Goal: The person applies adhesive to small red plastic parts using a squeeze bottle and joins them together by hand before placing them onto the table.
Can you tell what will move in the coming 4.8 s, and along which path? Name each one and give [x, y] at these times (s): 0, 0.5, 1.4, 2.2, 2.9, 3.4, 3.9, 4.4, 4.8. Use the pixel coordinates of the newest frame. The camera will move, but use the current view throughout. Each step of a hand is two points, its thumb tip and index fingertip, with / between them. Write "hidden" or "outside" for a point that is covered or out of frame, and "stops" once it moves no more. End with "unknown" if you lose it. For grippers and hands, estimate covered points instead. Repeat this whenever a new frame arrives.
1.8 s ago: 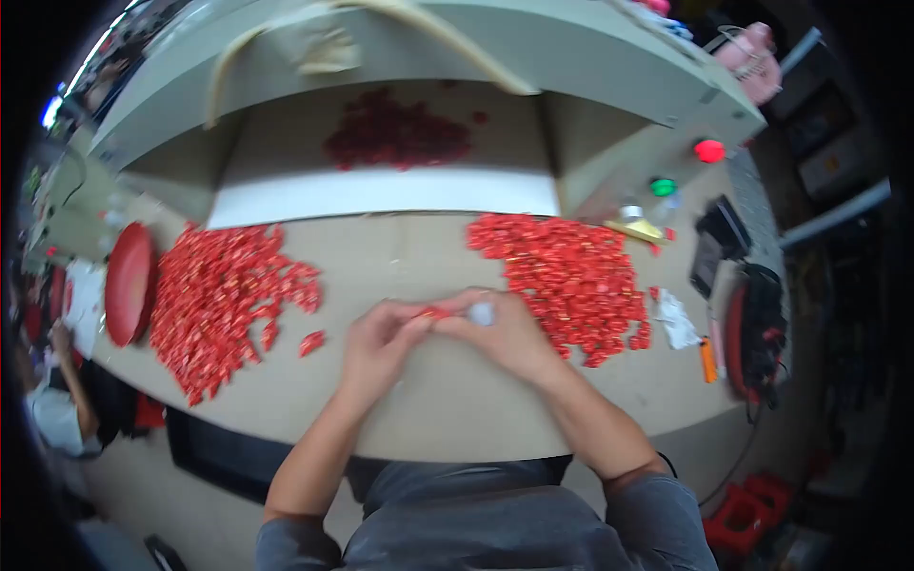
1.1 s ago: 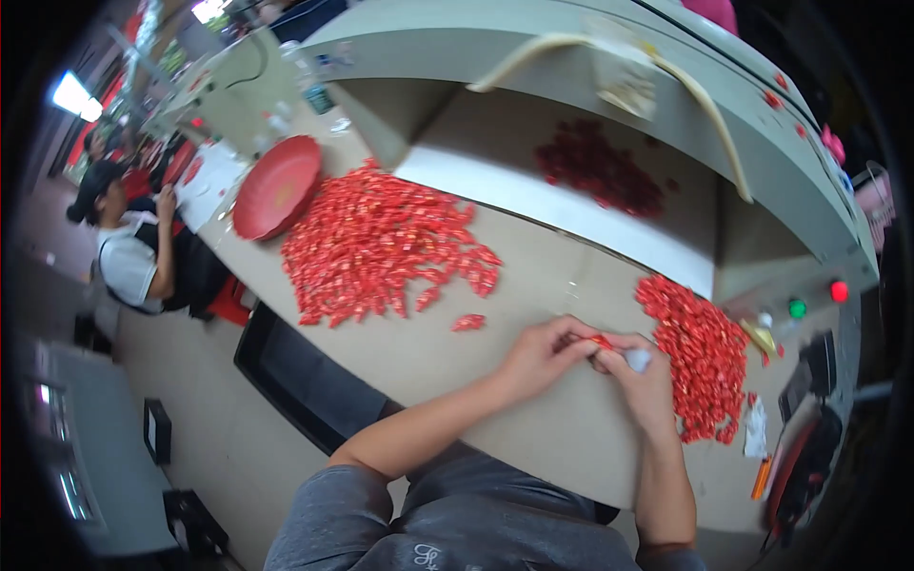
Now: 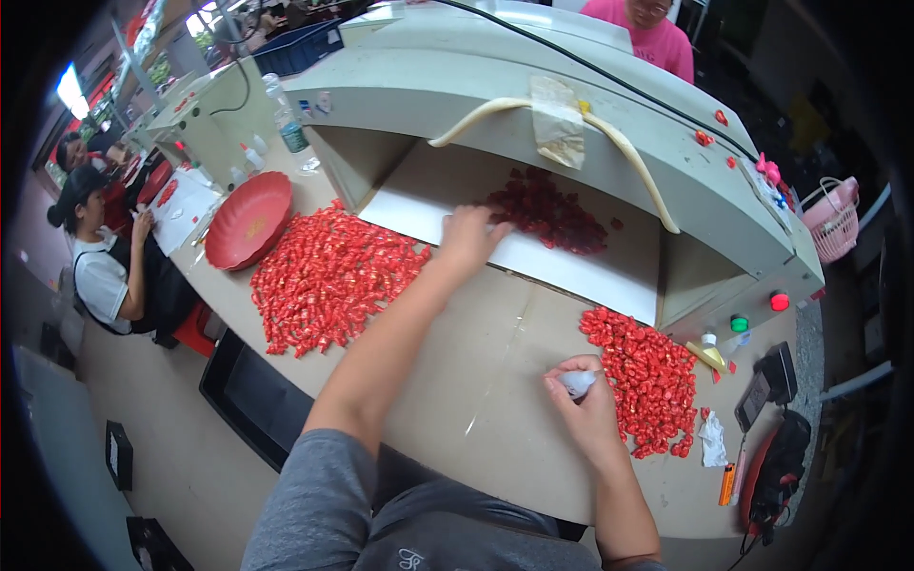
small white glue squeeze bottle: [577, 381] [610, 366] [596, 386] [587, 390] [591, 387] [592, 387] [592, 388] [626, 336] [593, 336]
small round red plastic part: hidden [540, 298] [537, 366] [538, 365] [539, 362] [538, 360] [539, 356] [513, 327] [522, 329]
left hand: [507, 231]/[501, 216] [545, 305]/[546, 296] [525, 355]/[541, 361] [527, 355]/[542, 362] [528, 355]/[539, 357] [527, 354]/[537, 352] [526, 355]/[535, 345] [497, 325]/[514, 325] [506, 329]/[521, 329]
right hand: [551, 381]/[564, 369] [593, 373]/[597, 353] [589, 387]/[604, 380] [563, 395]/[591, 381] [568, 391]/[595, 377] [568, 389]/[595, 378] [571, 390]/[595, 379] [608, 330]/[615, 325] [580, 338]/[580, 322]

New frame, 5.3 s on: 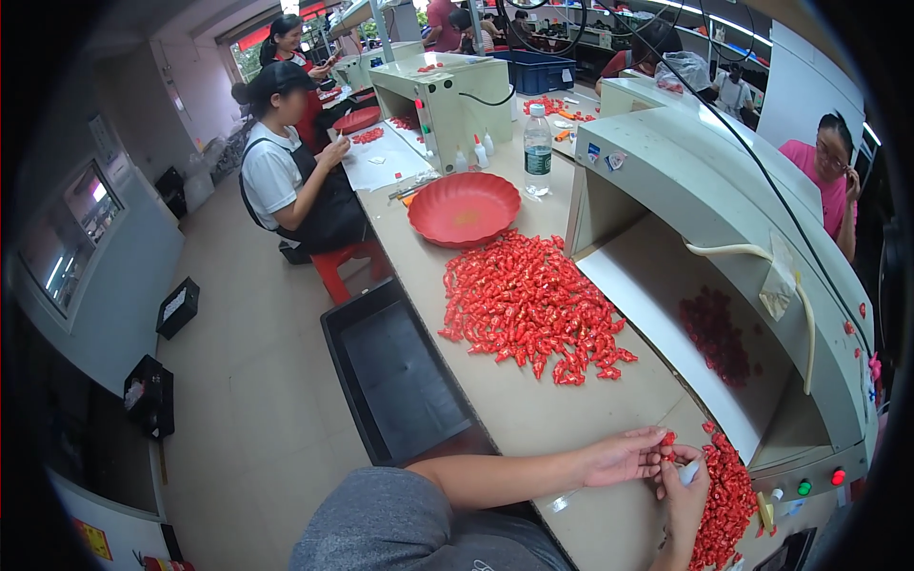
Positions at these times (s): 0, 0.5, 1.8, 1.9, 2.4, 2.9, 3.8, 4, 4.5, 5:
small white glue squeeze bottle: [688, 473] [710, 483] [700, 481] [701, 482] [692, 475] [692, 479] [696, 478] stops
small round red plastic part: [668, 438] [674, 446] [666, 460] [666, 461] [661, 452] [664, 458] [671, 453] [671, 453] [672, 452] [678, 454]
small red and gold plastic part: [667, 457] [690, 467] [673, 465] [673, 465] [667, 456] [670, 464] [676, 458] stops
left hand: [658, 430]/[669, 436] [663, 437]/[672, 443] [659, 456]/[667, 451] [660, 456]/[668, 451] [655, 452]/[661, 448] [657, 458]/[661, 453] [661, 454]/[667, 451] stops
right hand: [667, 461]/[675, 449] [694, 467]/[696, 460] [681, 467]/[680, 463] [681, 467]/[679, 463] [675, 460]/[672, 458] [673, 464]/[674, 463] [678, 460]/[678, 458] stops

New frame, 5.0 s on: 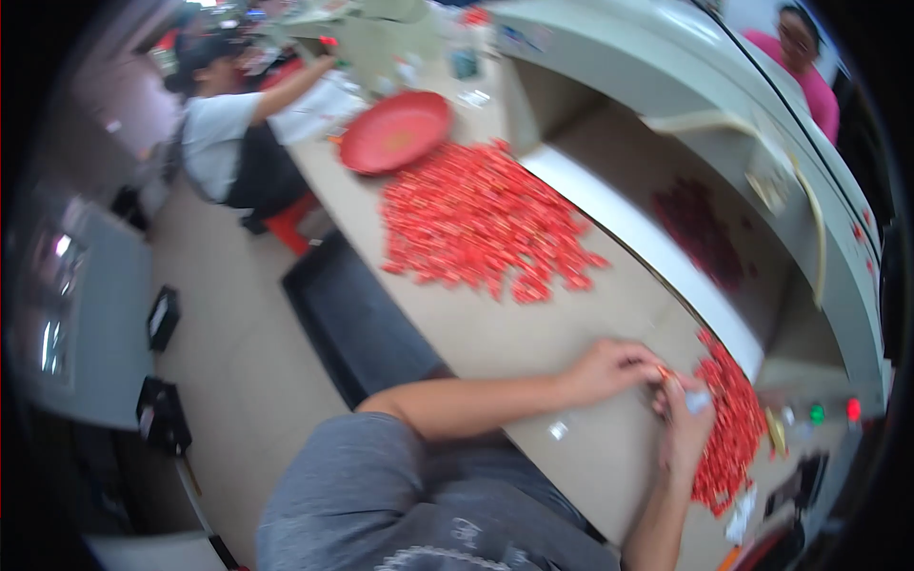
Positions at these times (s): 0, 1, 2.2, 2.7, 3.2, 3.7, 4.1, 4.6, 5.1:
small white glue squeeze bottle: [697, 401] [686, 403] [674, 401] [681, 413] [680, 388] [714, 392] [715, 395] [696, 398] [692, 397]
small round red plastic part: [664, 371] [650, 368] [589, 311] hidden hidden hidden hidden hidden hidden
small red and gold plastic part: [670, 377] [658, 376] [596, 313] hidden hidden hidden hidden hidden hidden
small round red plastic part: hidden hidden hidden hidden [666, 249] [657, 297] [644, 346] [645, 362] [646, 363]
left hand: [649, 373]/[655, 367] [640, 368]/[650, 361] [592, 324]/[598, 310] [692, 305]/[701, 293] [673, 261]/[672, 251] [653, 348]/[670, 349] [636, 334]/[648, 350] [641, 347]/[653, 362] [642, 347]/[653, 364]
right hand: [670, 381]/[669, 379] [663, 382]/[666, 372] [652, 379]/[653, 367] [660, 393]/[675, 377] [661, 376]/[679, 369] [732, 393]/[711, 381] [728, 391]/[716, 394] [690, 394]/[699, 396] [682, 394]/[693, 394]

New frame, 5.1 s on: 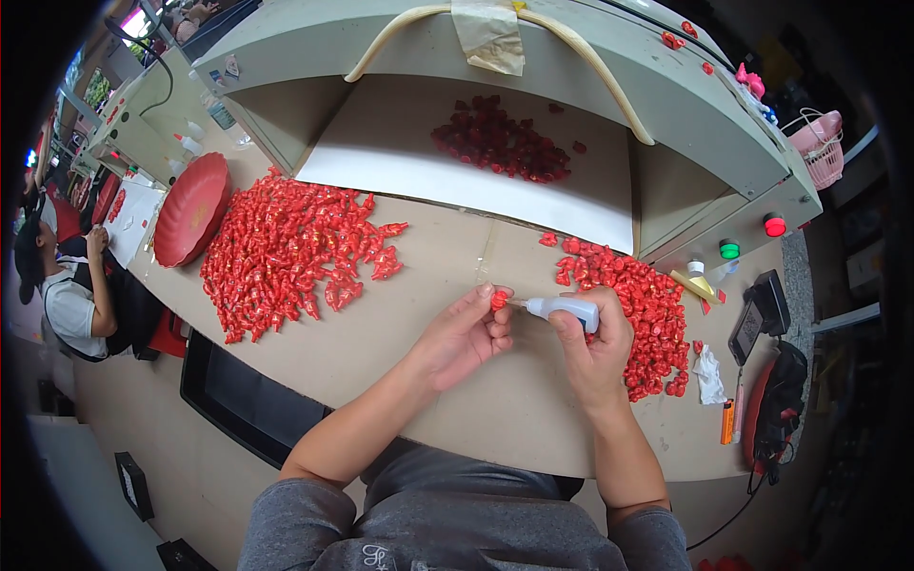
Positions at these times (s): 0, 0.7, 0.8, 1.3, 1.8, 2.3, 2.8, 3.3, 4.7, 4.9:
small white glue squeeze bottle: [564, 311] [567, 310] [567, 310] [569, 309] [589, 280] [545, 250] [543, 255] [533, 251] [586, 306] [583, 308]
small round red plastic part: [500, 298] [500, 298] [499, 297] [500, 290] [484, 275] [463, 259] [464, 253] [465, 255] [515, 303] [515, 304]
left hand: [486, 286]/[509, 296] [486, 286]/[503, 296] [486, 287]/[501, 294] [484, 289]/[492, 281] [472, 274]/[485, 270] [444, 257]/[462, 265] [446, 250]/[465, 257] [448, 250]/[464, 263] [501, 305]/[514, 293] [501, 307]/[513, 294]
right hand: [548, 314]/[566, 306] [548, 313]/[568, 306] [548, 313]/[568, 306] [549, 311]/[571, 303] [576, 284]/[589, 281] [566, 255]/[555, 244] [544, 263]/[548, 251] [531, 254]/[534, 242] [547, 303]/[544, 293] [542, 304]/[539, 297]

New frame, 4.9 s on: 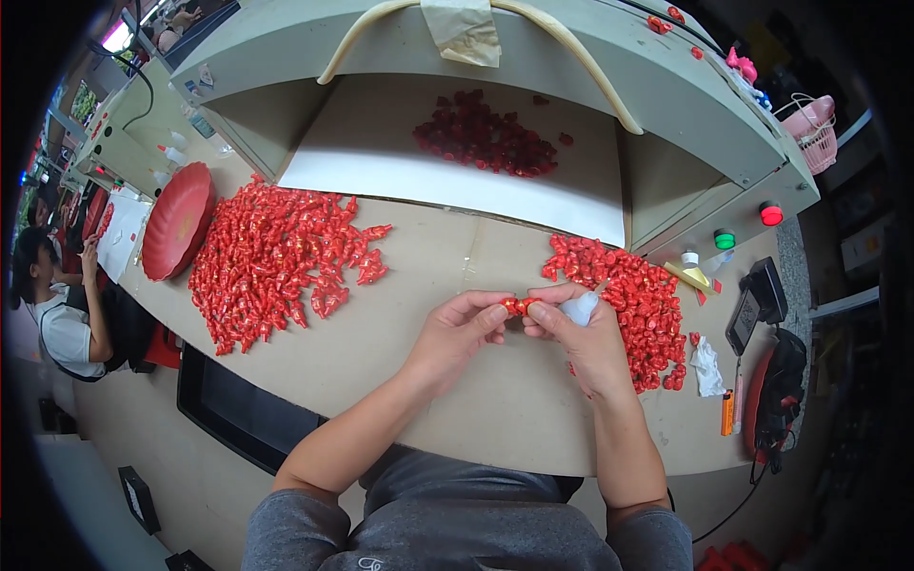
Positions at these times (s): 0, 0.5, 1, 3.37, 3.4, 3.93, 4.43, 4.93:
small white glue squeeze bottle: [580, 307] [571, 312] [583, 313] [583, 309] [582, 309] [579, 307] [570, 309] [550, 315]
small round red plastic part: [510, 305] [506, 309] [523, 307] [524, 300] [523, 301] [519, 301] [455, 291] hidden
small red and gold plastic part: [526, 305] [518, 309] [535, 309] [536, 299] [535, 300] [530, 300] [463, 289] hidden

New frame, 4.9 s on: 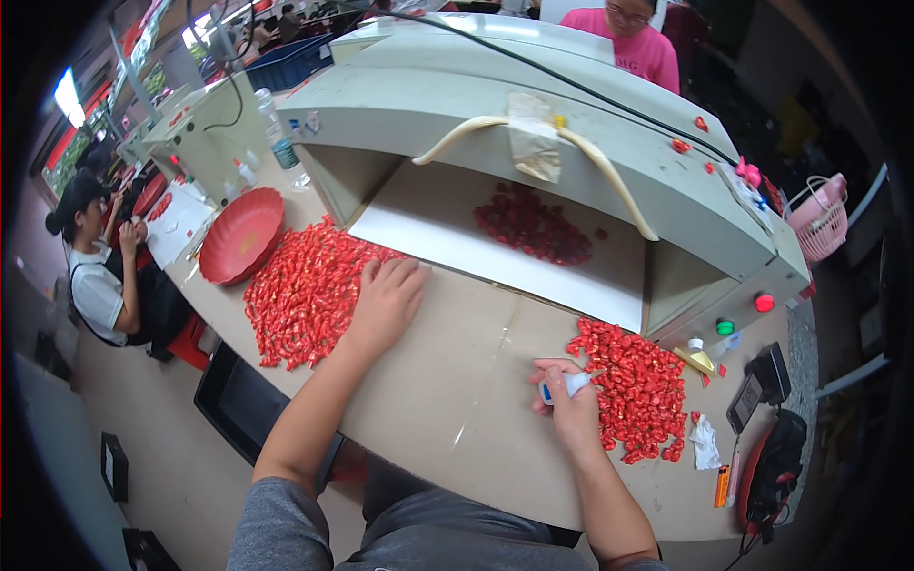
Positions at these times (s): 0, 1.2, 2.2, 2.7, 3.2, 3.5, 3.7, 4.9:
small white glue squeeze bottle: [564, 385] [593, 378] [574, 385] [576, 383] [577, 382] [578, 382] [578, 382] [585, 357]
small round red plastic part: hidden [518, 360] [520, 361] [521, 362] [522, 360] [524, 358] [525, 356] [487, 323]
left hand: [423, 293]/[430, 273] [505, 353]/[525, 351] unknown
right hand: [551, 367]/[540, 365] [593, 380]/[596, 374] [552, 392]/[576, 378] stops

